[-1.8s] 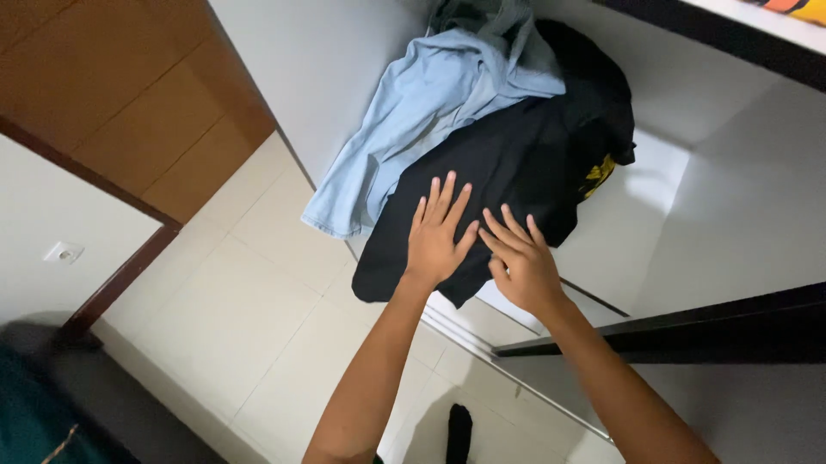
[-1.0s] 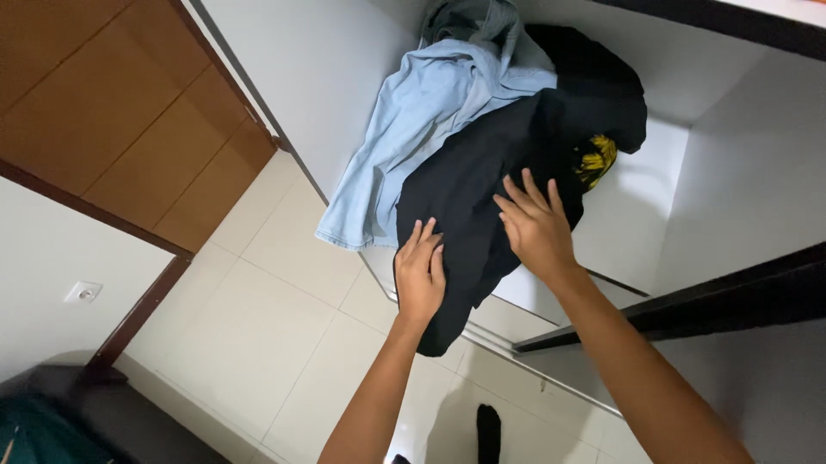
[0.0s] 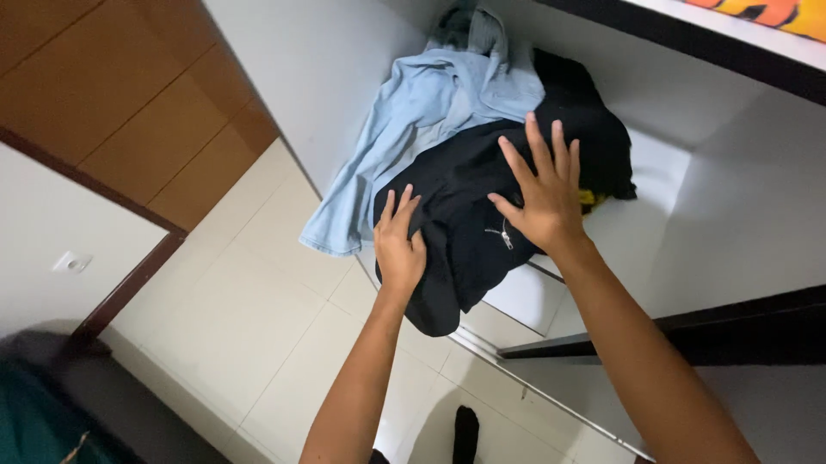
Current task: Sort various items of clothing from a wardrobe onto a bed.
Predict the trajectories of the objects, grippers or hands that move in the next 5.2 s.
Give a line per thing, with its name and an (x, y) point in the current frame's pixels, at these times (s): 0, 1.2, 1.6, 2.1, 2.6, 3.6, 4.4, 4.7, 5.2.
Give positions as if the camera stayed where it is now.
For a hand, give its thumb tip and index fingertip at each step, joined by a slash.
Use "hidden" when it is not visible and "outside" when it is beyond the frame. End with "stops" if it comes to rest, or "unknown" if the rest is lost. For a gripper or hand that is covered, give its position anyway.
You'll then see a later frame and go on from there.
bundle of black clothes with yellow print: (503, 180) (504, 196) (499, 200) (499, 198) (493, 205) (436, 283) (298, 384) (256, 425) outside
left hand: (412, 233)/(419, 199) (483, 278)/(471, 188) (474, 275)/(478, 192) (458, 265)/(471, 201) (446, 264)/(461, 216) (393, 306)/(399, 253) (260, 374)/(243, 334) (209, 405)/(181, 372) outside/(135, 451)
right hand: (492, 201)/(501, 140) (496, 287)/(480, 202) (506, 265)/(490, 201) (492, 268)/(483, 204) (493, 268)/(476, 222) (453, 300)/(423, 261) (321, 382)/(257, 356) (276, 402)/(200, 388) (254, 439)/(158, 451)

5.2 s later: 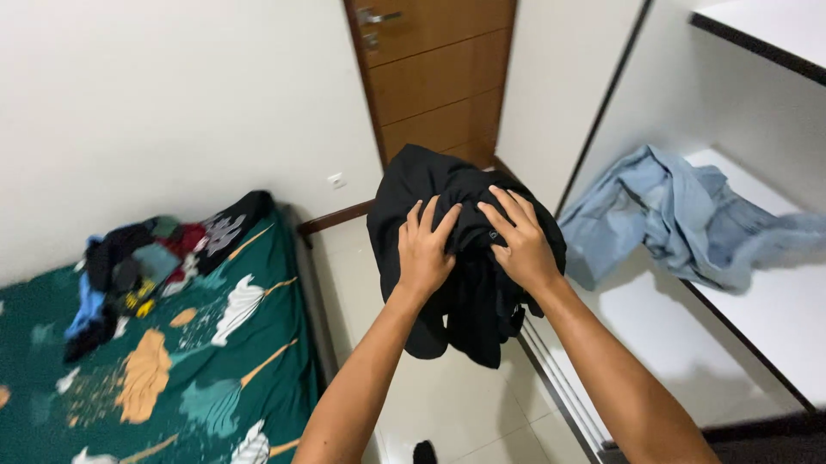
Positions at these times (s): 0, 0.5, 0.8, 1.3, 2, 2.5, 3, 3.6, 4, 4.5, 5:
bundle of black clothes with yellow print: (461, 247) (404, 267) (345, 268) (273, 242) (233, 220) (213, 195) (164, 199) (99, 216) (86, 226) (79, 221) (115, 237)
left hand: (444, 247)/(459, 205) (387, 267)/(387, 223) (336, 267)/(331, 222) (274, 247)/(265, 205) (235, 225)/(226, 184) (210, 204)/(194, 168) (157, 219)/(132, 186) (97, 231)/(63, 202) (84, 235)/(53, 210) (76, 233)/(30, 211) (118, 241)/(76, 239)
right hand: (496, 245)/(480, 205) (431, 251)/(407, 219) (375, 247)/(346, 217) (306, 230)/(276, 200) (267, 204)/(233, 176) (238, 180)/(204, 157) (180, 188)/(140, 170) (117, 198)/(69, 182) (106, 205)/(59, 192) (96, 205)/(55, 193) (119, 222)/(92, 217)

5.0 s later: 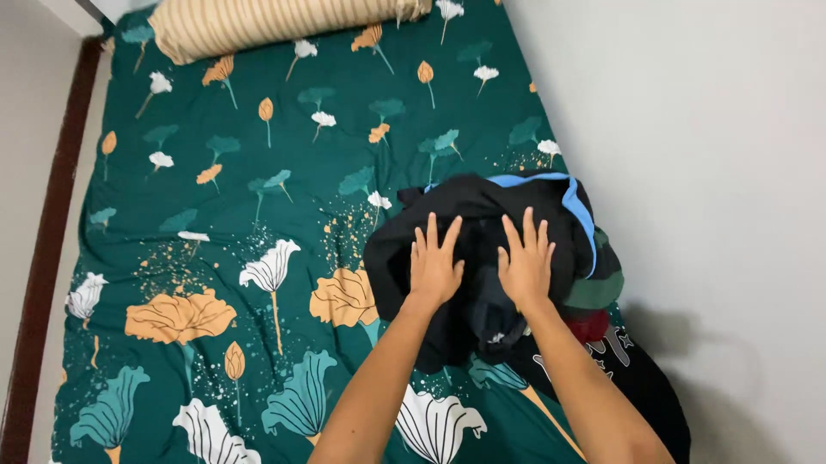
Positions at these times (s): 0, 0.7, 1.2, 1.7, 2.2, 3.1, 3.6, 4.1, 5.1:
bundle of black clothes with yellow print: (465, 264) (459, 235) (455, 234) (457, 236) (455, 244) (460, 239) (438, 256) stops
left hand: (461, 265)/(458, 216) (474, 260)/(478, 213) (456, 221)/(468, 175) (461, 218)/(462, 179) (480, 216)/(469, 173) (466, 242)/(468, 214) (473, 279)/(477, 240) (489, 332)/(499, 284) outside
right hand: (501, 252)/(505, 216) (487, 246)/(498, 210) (484, 223)/(492, 196) (479, 218)/(491, 191) (487, 221)/(491, 195) (481, 232)/(491, 202) (515, 281)/(528, 239) (576, 363)/(613, 309) outside

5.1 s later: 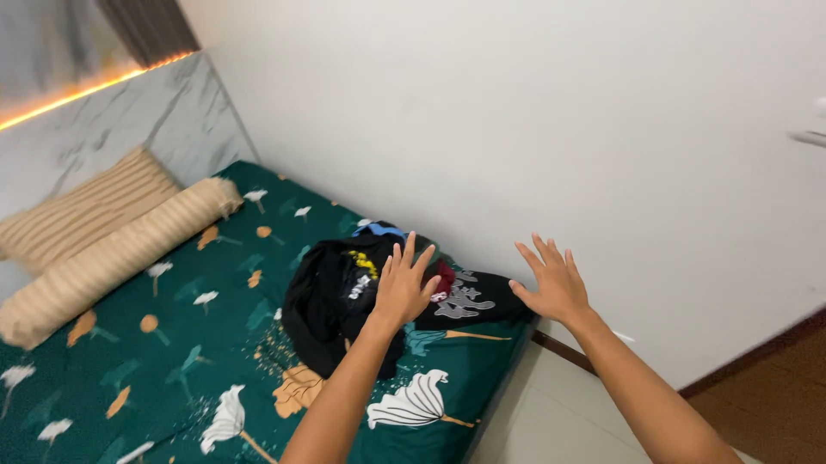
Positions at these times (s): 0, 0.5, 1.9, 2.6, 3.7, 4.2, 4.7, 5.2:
left hand: (437, 280)/(431, 246) (496, 315)/(498, 278) outside outside outside outside outside unknown
right hand: (513, 285)/(517, 243) (595, 341)/(614, 296) outside unknown

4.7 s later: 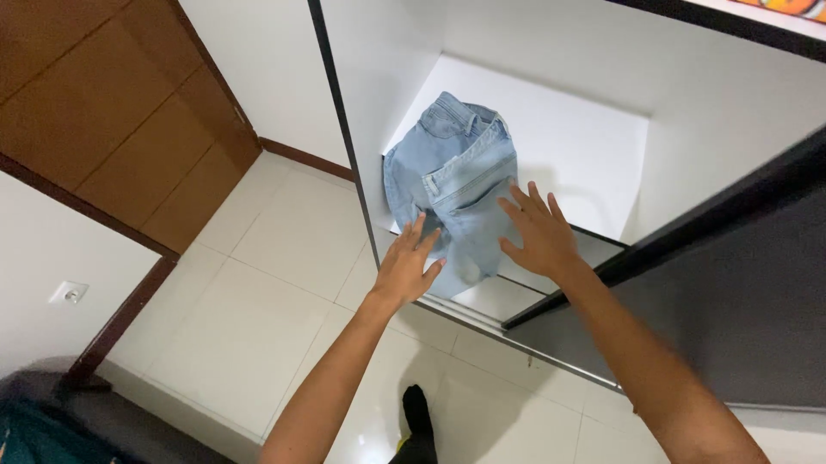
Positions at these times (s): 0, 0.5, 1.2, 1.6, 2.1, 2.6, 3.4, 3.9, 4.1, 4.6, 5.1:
light blue jeans: (454, 183) (454, 183) (454, 183) (477, 183) (477, 177) (468, 205) (380, 318) (235, 345) (182, 361) (113, 383) (62, 361)
left hand: (442, 262)/(437, 230) (462, 248)/(454, 216) (488, 227)/(471, 181) (485, 225)/(464, 174) (471, 195)/(468, 177) (464, 223)/(464, 219) (344, 316)/(329, 297) (212, 347)/(187, 326) (160, 356)/(122, 342) (75, 369)/(25, 349) (6, 352)/outside
right hand: (503, 242)/(502, 199) (502, 218)/(493, 179) (502, 224)/(481, 178) (498, 225)/(480, 177) (494, 211)/(484, 180) (497, 223)/(477, 202) (376, 274)/(343, 267) (253, 294)/(200, 291) (198, 304)/(136, 305) (114, 327)/(36, 337) (53, 309)/outside

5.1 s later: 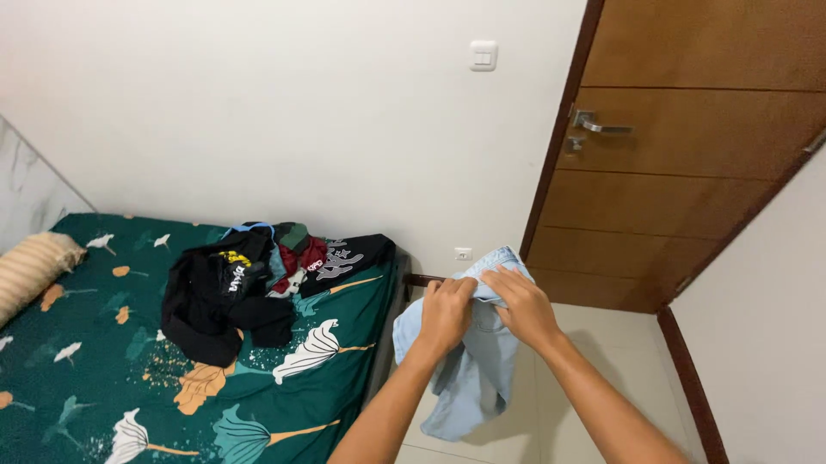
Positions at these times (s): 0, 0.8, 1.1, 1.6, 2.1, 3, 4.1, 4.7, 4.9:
light blue jeans: (471, 335) (462, 274) (453, 270) (406, 233) (337, 207) (312, 192) (291, 240) (318, 271) (321, 276)
left hand: (466, 300)/(472, 290) (447, 252)/(452, 237) (433, 246)/(435, 229) (377, 219)/(375, 201) (334, 206)/(319, 181) (294, 186)/(287, 169) (279, 250)/(275, 237) (329, 279)/(323, 264) (337, 289)/(331, 272)
right hand: (501, 305)/(482, 276) (493, 254)/(479, 226) (479, 243)/(462, 219) (422, 203)/(400, 185) (362, 188)/(338, 174) (324, 179)/(308, 156) (304, 229)/(280, 227) (350, 260)/(332, 260) (356, 283)/(334, 269)

